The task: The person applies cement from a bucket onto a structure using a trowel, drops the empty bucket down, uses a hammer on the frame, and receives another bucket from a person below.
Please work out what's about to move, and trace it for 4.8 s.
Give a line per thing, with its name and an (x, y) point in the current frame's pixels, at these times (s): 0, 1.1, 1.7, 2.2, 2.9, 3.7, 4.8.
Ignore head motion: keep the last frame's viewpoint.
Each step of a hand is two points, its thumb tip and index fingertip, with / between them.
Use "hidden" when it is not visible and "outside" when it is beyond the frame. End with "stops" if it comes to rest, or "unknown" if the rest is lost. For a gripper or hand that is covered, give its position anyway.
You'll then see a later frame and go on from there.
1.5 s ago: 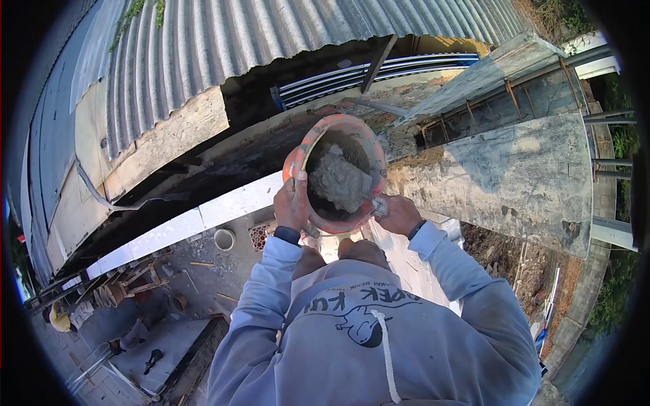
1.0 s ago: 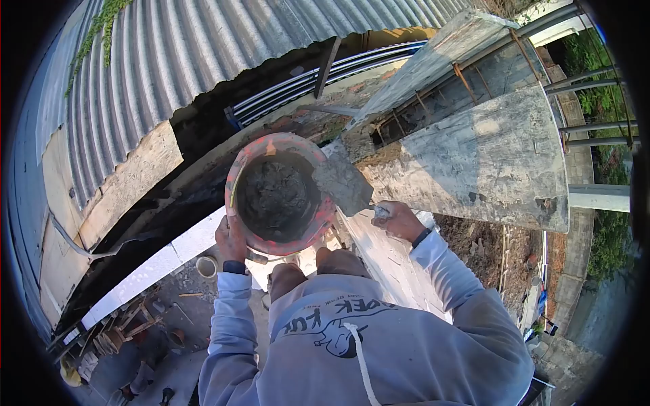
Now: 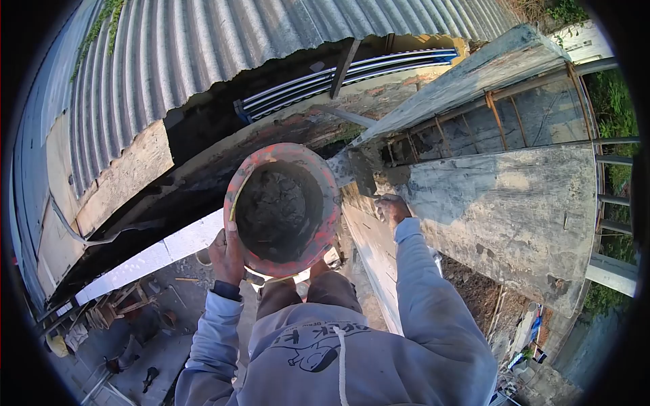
orange plastic bucket: (281, 210) (279, 214) (275, 220) (280, 224) (280, 226) (272, 227) (266, 219)
metal cement trowel: (367, 182) (360, 187) (300, 208) (305, 222) (294, 230) (295, 230) (375, 176)
left hand: (230, 226)/(238, 241) (240, 221)/(246, 237) (272, 239)/(265, 241) (276, 244)/(269, 246) (259, 235)/(251, 244) (240, 232)/(243, 246) (219, 229)/(219, 245)
right hand: (378, 200)/(377, 203) (371, 231)/(378, 218) (313, 225)/(312, 215) (323, 236)/(325, 230) (307, 251)/(311, 243) (316, 262)/(318, 252) (378, 193)/(378, 199)

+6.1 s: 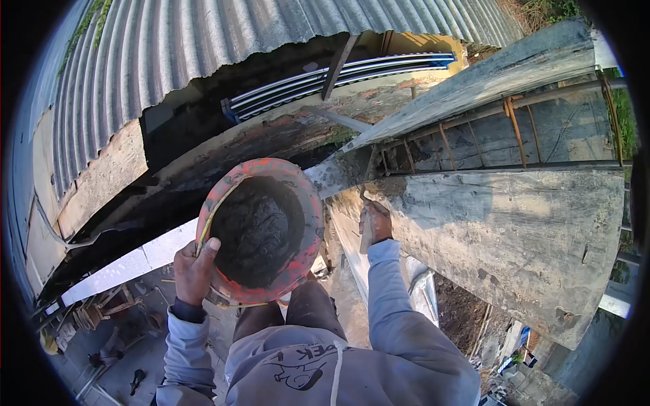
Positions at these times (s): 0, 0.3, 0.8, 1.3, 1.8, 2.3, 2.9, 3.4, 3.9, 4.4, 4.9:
orange plastic bucket: (260, 231) (255, 234) (247, 240) (243, 250) (235, 247) (233, 245) (229, 240) (231, 242) (242, 229) (243, 229) (248, 224)
metal cement trowel: (367, 181) (372, 184) (329, 214) (280, 234) (259, 256) (267, 239) (289, 237) (362, 185) (367, 186) (358, 189) (369, 182)
left hand: (216, 240)/(208, 262) (207, 239)/(204, 257) (211, 242)/(212, 255) (229, 246)/(222, 244) (206, 234)/(205, 244) (195, 234)/(204, 243) (179, 234)/(182, 248) (177, 264)/(188, 273) (187, 232)/(189, 254) (190, 233)/(190, 254) (197, 226)/(194, 251)
right hand: (368, 203)/(364, 202) (373, 205)/(369, 204) (350, 258)/(356, 241) (304, 242)/(307, 236) (287, 282)/(281, 261) (303, 277)/(300, 252) (319, 288)/(324, 267) (370, 208)/(370, 210) (369, 211)/(378, 207) (367, 208)/(369, 210) (366, 205)/(366, 209)

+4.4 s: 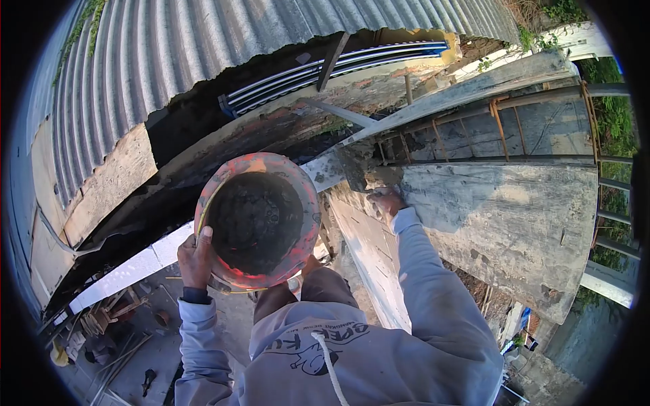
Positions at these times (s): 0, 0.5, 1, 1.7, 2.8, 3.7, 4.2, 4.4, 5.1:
orange plastic bucket: (257, 221) (262, 217) (267, 215) (261, 234) (272, 253) (261, 246) (251, 236) (252, 229) (279, 220)
metal cement trowel: (357, 179) (368, 172) (369, 171) (260, 209) (291, 237) (276, 240) (316, 244) (346, 218) (360, 184)
left hand: (208, 228)/(207, 249) (215, 222)/(212, 245) (224, 213)/(221, 232) (244, 234)/(229, 211) (272, 251)/(258, 223) (230, 233)/(227, 214) (200, 229)/(203, 216) (195, 229)/(199, 220) (239, 216)/(234, 210)
right hand: (367, 196)/(369, 198) (366, 193)/(367, 197) (367, 199)/(370, 204) (278, 221)/(282, 215) (308, 252)/(309, 243) (296, 271)/(302, 263) (333, 292)/(338, 286) (362, 255)/(360, 253) (367, 206)/(365, 208)

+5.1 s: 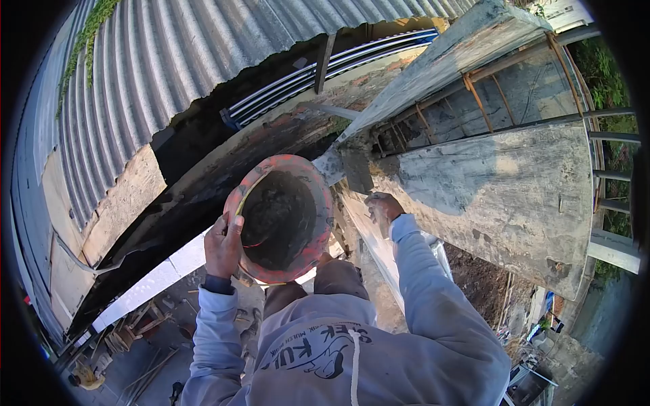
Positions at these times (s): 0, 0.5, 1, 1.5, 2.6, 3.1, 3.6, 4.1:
orange plastic bucket: (278, 218) (283, 218) (269, 232) (266, 240) (278, 243) (278, 243) (258, 247) (246, 248)
metal cement trowel: (360, 178) (366, 167) (292, 198) (285, 212) (302, 236) (280, 245) (273, 250) (344, 199)
left hand: (240, 217)/(237, 213) (251, 217)/(248, 211) (256, 225)/(250, 211) (238, 236)/(235, 221) (274, 258)/(267, 238) (264, 257)/(258, 240) (219, 259)/(215, 243) (200, 263)/(203, 250)
right hand: (369, 199)/(368, 201) (368, 189)/(366, 192) (312, 210)/(311, 198) (297, 243)/(302, 240) (320, 249)/(321, 244) (298, 269)/(296, 260) (304, 282)/(305, 270) (361, 225)/(361, 226)

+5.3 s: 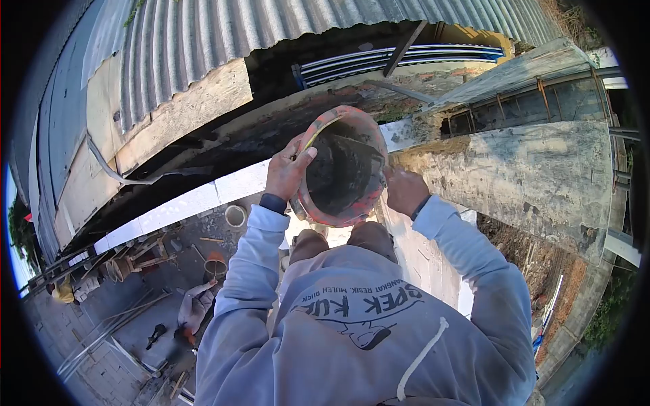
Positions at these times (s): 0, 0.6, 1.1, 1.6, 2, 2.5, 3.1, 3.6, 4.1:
orange plastic bucket: (339, 165) (331, 177) (336, 177) (347, 175) (345, 180) (346, 190) (283, 188) (284, 161) (266, 191)
metal cement trowel: (362, 155) (328, 177) (349, 175) (347, 187) (364, 160) (344, 211) (305, 218) (306, 178) (413, 158)
left hand: (314, 153)/(310, 142) (312, 173)/(304, 161) (330, 168)/(319, 151) (338, 167)/(327, 154) (340, 172)/(327, 157) (354, 182)/(342, 181) (279, 205)/(274, 195) (231, 190)/(237, 186) (221, 208)/(226, 209)
right hand: (391, 188)/(392, 175) (339, 191)/(341, 190) (360, 192)/(359, 185) (357, 202)/(357, 194) (377, 179)/(375, 169) (348, 224)/(346, 209) (310, 246)/(301, 229) (341, 229)/(335, 202) (424, 181)/(419, 183)

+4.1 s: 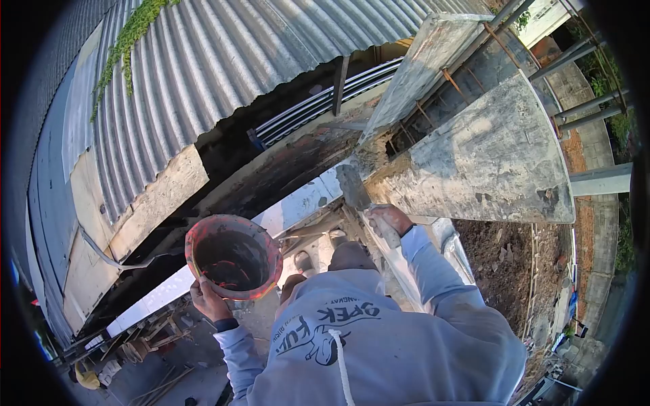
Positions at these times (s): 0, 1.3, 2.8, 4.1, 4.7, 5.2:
orange plastic bucket: (234, 258) (280, 241) (260, 278) (265, 275) (262, 277) (252, 284)
metal cement trowel: (355, 193) (386, 162) (350, 185) (376, 159) (382, 162) (375, 160)
left hand: (201, 278)/(206, 278) (246, 260)/(247, 265) (230, 296)/(231, 299) (234, 295)/(235, 300) (233, 295)/(234, 298) (227, 313)/(234, 318)
right hand: (371, 210)/(369, 213) (386, 182)/(385, 186) (366, 202)/(370, 201) (379, 181)/(380, 184) stops

